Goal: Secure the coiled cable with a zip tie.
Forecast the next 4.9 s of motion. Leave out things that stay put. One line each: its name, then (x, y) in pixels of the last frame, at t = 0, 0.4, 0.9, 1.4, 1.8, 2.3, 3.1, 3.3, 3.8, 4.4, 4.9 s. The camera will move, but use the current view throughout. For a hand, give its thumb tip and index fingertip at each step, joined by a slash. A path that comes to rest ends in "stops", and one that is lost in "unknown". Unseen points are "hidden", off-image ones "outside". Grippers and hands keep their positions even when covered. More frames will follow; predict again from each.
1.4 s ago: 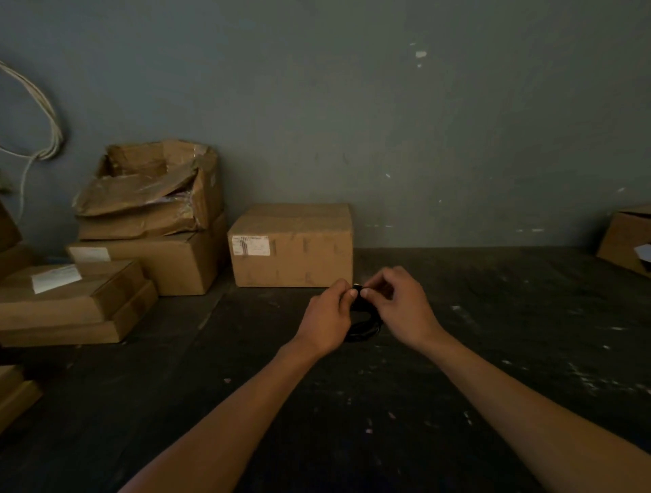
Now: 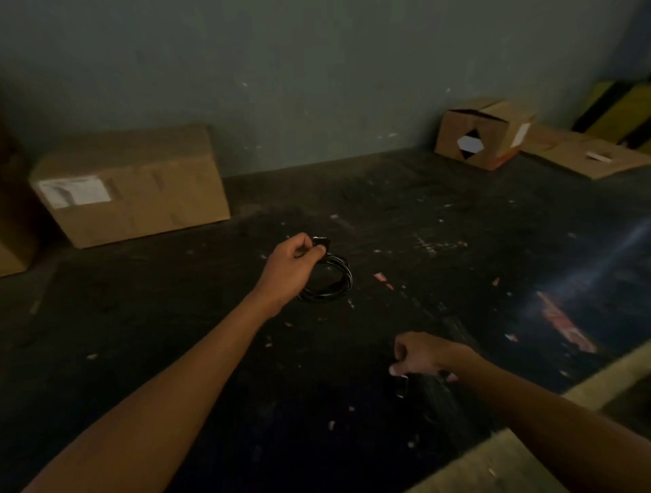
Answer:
coiled black cable: (325, 276) (321, 289) (291, 258) (223, 221) (220, 211) (232, 234) (250, 256) (254, 248) (250, 237) (240, 238) (237, 240)
black binder clip: (402, 384) (390, 373) (320, 257) (257, 203) (247, 210) (241, 214) (246, 207) (240, 208) (242, 215) (239, 222) (236, 228)
left hand: (322, 245)/(317, 259) (317, 256)/(318, 269) (284, 244)/(279, 238) (200, 218)/(209, 215) (203, 212)/(212, 206) (202, 198)/(232, 214) (223, 229)/(239, 221) (225, 224)/(243, 220) (225, 208)/(247, 213) (223, 209)/(240, 222) (228, 214)/(238, 230)
right hand: (389, 371)/(395, 359) (389, 388)/(383, 377) (325, 255)/(321, 247) (265, 198)/(257, 187) (251, 205)/(238, 195) (241, 204)/(227, 204) (240, 194)/(227, 194) (236, 197)/(235, 187) (238, 204)/(227, 200) (236, 222)/(230, 210) (236, 228)/(233, 224)

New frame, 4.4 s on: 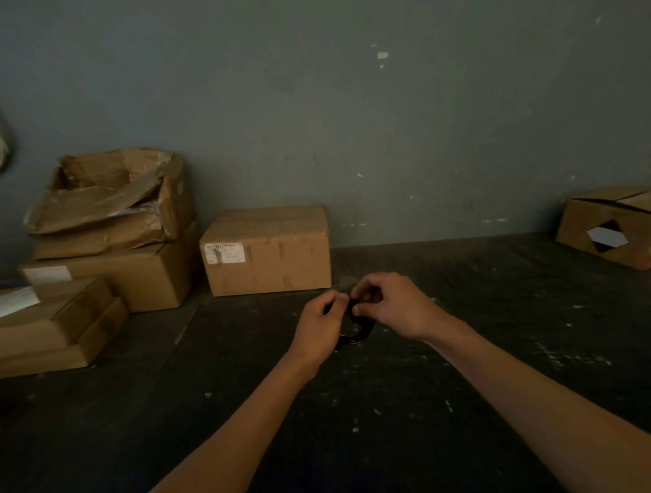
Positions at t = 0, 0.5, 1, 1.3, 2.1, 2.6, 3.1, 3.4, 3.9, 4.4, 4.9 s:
coiled black cable: (354, 321) (352, 323) (333, 309) (340, 302) (359, 317) (353, 324) (351, 328) (354, 329) (356, 345) (336, 365) (335, 399)
black binder clip: (355, 307) (353, 313) (334, 296) (342, 292) (352, 287) (348, 295) (350, 314) (352, 311) hidden hidden hidden
left hand: (343, 294)/(355, 306) (347, 300)/(353, 313) (318, 287)/(329, 297) (329, 285)/(335, 296) (337, 299)/(347, 298) (334, 305)/(343, 305) (337, 316)/(343, 316) (340, 315)/(346, 314) (341, 312)/(345, 312) (323, 366)/(318, 355) (315, 391)/(316, 381)
right hand: (353, 307)/(349, 296) (352, 313)/(351, 309) (342, 302)/(341, 308) (340, 309)/(344, 309) (353, 312)/(350, 313) (359, 321)/(349, 318) (357, 320)/(350, 307) (359, 310)/(355, 306) (363, 313)/(355, 309) (363, 356)/(352, 349) (361, 394)/(352, 388)

